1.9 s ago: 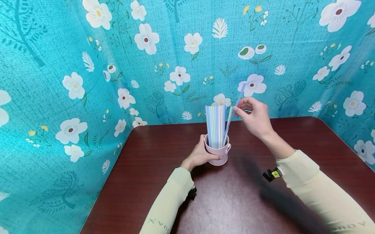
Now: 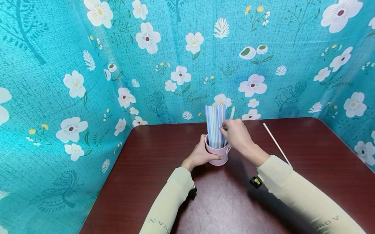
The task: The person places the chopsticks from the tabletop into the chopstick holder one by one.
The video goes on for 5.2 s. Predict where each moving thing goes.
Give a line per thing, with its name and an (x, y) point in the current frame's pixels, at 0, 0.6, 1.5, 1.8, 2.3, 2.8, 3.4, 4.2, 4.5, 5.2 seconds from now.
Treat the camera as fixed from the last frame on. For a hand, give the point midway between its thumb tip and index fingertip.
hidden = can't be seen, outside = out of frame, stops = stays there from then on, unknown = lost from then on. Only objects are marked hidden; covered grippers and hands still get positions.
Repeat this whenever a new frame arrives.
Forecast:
white straw-like chopstick: (278, 146) (278, 146) (278, 146) (278, 146) (279, 146) (275, 143) (267, 143) (254, 126) (254, 115) (242, 105)
right hand: (224, 128) (228, 126) (263, 120) (269, 127) (276, 139) (275, 142) (270, 143) (256, 123) (256, 111) (244, 104)

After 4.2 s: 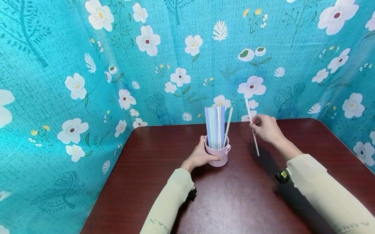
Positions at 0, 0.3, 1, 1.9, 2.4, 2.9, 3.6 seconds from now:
white straw-like chopstick: (253, 127) (252, 116) (240, 106) (223, 128) (219, 130) (217, 130) hidden
right hand: (255, 124) (254, 112) (242, 105) (224, 127) (221, 131) (220, 132) (224, 131)

